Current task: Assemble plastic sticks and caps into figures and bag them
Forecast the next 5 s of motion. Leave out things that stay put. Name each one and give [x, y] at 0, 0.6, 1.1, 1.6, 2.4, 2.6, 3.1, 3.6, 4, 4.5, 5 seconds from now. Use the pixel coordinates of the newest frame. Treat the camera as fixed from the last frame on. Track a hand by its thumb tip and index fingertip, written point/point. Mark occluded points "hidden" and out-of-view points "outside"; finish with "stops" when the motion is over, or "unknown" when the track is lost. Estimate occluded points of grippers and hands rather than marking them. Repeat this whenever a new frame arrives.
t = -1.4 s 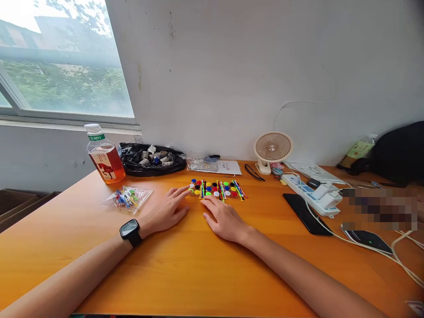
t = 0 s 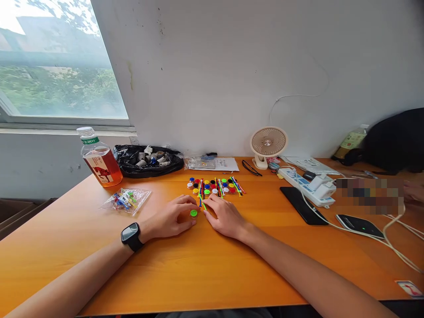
green round cap: [193, 213] [194, 213] [194, 213] [211, 215] [221, 216] [221, 216] [215, 212] stops
green arrow stick: [203, 203] [205, 200] [207, 199] [215, 195] [215, 207] [217, 205] [215, 205] [213, 212] stops
left hand: [195, 220]/[204, 212] [198, 221]/[206, 207] [195, 218]/[201, 203] [211, 219]/[216, 214] [217, 216]/[220, 195] [222, 221]/[220, 190] [220, 217]/[221, 200] [218, 217]/[217, 213] [217, 218]/[215, 213] [216, 217]/[215, 214] [212, 213]/[214, 215]
right hand: [205, 211]/[202, 207] [212, 203]/[209, 204] [214, 201]/[208, 198] [222, 198]/[217, 195] [221, 211]/[217, 210] [224, 209]/[219, 206] [222, 210]/[216, 206] [220, 212]/[217, 215] [218, 213]/[213, 215] [218, 213]/[212, 215] [221, 214]/[213, 216]

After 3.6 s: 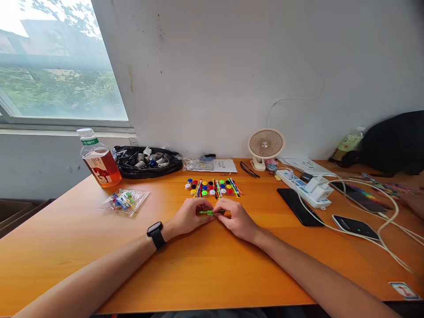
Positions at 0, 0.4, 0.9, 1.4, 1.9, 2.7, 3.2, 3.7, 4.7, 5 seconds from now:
yellow arrow stick: [197, 190] [197, 190] [197, 190] [197, 190] [197, 190] hidden hidden hidden hidden [196, 205]
left hand: [214, 217]/[214, 212] [213, 218]/[211, 213] [212, 217]/[211, 214] [208, 213]/[211, 215] [208, 214]/[210, 217] [196, 192]/[198, 192] [191, 194]/[196, 191] [195, 197]/[197, 195] [196, 197]/[198, 199] [196, 198]/[196, 200]
right hand: [216, 212]/[213, 215] [214, 212]/[209, 215] [214, 213]/[208, 215] [218, 213]/[209, 216] [219, 214]/[212, 217] [231, 187]/[227, 203] [224, 194]/[223, 209] [222, 197]/[221, 211] [220, 200]/[220, 214] [220, 200]/[220, 214]

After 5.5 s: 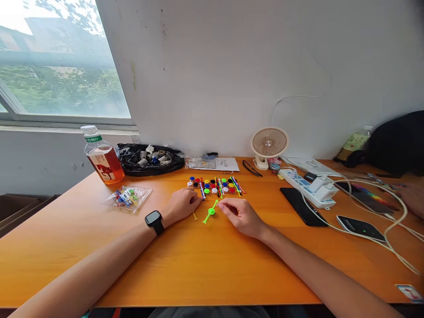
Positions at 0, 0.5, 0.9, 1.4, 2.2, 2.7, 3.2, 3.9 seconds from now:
green round cap: [211, 212] [212, 212] [217, 214] [221, 209] [227, 202] [227, 202] hidden hidden
green arrow stick: [211, 211] [210, 211] [216, 212] [220, 197] stops
yellow arrow stick: [194, 216] [195, 222] [194, 220] [196, 223] [210, 227] [212, 218] [213, 209] [211, 211]
left hand: [201, 198]/[191, 206] [203, 203]/[203, 200] [202, 200]/[204, 196] [205, 198]/[205, 204] [206, 220]/[213, 220] [214, 210]/[212, 213] [210, 211]/[209, 212] [213, 216]/[215, 213]
right hand: [220, 206]/[217, 210] [217, 217]/[212, 213] [218, 217]/[213, 217] [221, 211]/[218, 208] [218, 233]/[220, 232] [216, 219]/[218, 221] [219, 209]/[219, 213] [222, 213]/[219, 216]

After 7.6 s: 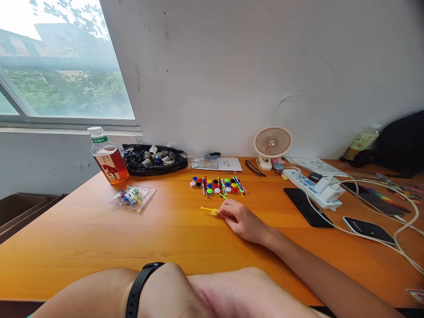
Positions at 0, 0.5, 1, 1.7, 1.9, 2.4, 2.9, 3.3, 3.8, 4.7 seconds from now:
green round cap: hidden hidden hidden [230, 204] [223, 211] [213, 216] [211, 221] [213, 224] stops
green arrow stick: [223, 197] [223, 197] [224, 199] [226, 203] [220, 210] [214, 215] [212, 221] stops
yellow round cap: [214, 213] [214, 212] [215, 212] [217, 211] [212, 213] [200, 218] [198, 224] stops
yellow arrow stick: [210, 210] [211, 210] [215, 210] [221, 210] [215, 211] [196, 217] [196, 225] stops
right hand: [222, 214]/[221, 221] [222, 214]/[221, 220] [223, 216]/[219, 220] [232, 205]/[228, 205] [228, 211]/[220, 211] [223, 217]/[218, 210] [223, 212]/[217, 209] [224, 212]/[218, 212] [223, 214]/[218, 214] [224, 214]/[221, 218]

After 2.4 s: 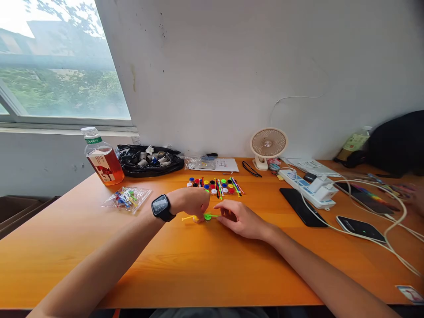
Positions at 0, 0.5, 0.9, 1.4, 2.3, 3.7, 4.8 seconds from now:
green arrow stick: [209, 216] [206, 222] [211, 228] stops
black round cap: [195, 185] [195, 185] [195, 185] hidden hidden [211, 186] [211, 210]
black arrow stick: hidden hidden hidden hidden [202, 190] [219, 192] [214, 206]
left hand: [201, 220]/[198, 217] [206, 229]/[200, 218] [189, 185]/[190, 181] [194, 188]/[197, 188] [203, 186]/[200, 189] [224, 194]/[223, 194] [217, 218]/[217, 209]
right hand: [219, 218]/[214, 211] [219, 213]/[213, 210] [219, 213]/[214, 213] [219, 215]/[214, 215] [219, 215]/[217, 218] [223, 198]/[220, 196] [219, 205]/[221, 209]

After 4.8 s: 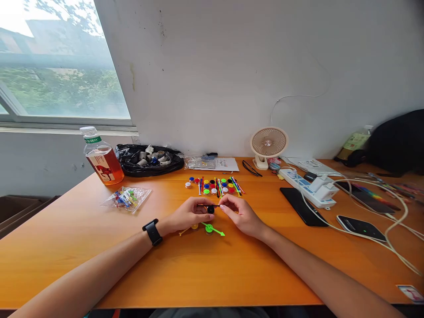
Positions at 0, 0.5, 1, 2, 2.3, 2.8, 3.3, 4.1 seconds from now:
black round cap: [211, 209] [209, 206] [209, 208] [213, 201] [213, 201] [212, 200] [214, 203] [220, 204]
black arrow stick: [213, 206] [208, 208] [207, 209] [215, 207] [214, 203] [214, 200] [216, 209] [222, 209]
left hand: [217, 218]/[217, 209] [214, 211]/[215, 204] [211, 211]/[217, 207] [212, 206]/[213, 199] [212, 204]/[211, 198] [211, 203]/[209, 198] [213, 207]/[212, 201] [209, 200]/[204, 203]
right hand: [219, 205]/[221, 209] [218, 207]/[217, 210] [218, 209]/[215, 210] [227, 200]/[219, 185] [228, 199]/[222, 209] [221, 204]/[219, 204] [219, 206]/[217, 207] [219, 204]/[222, 206]

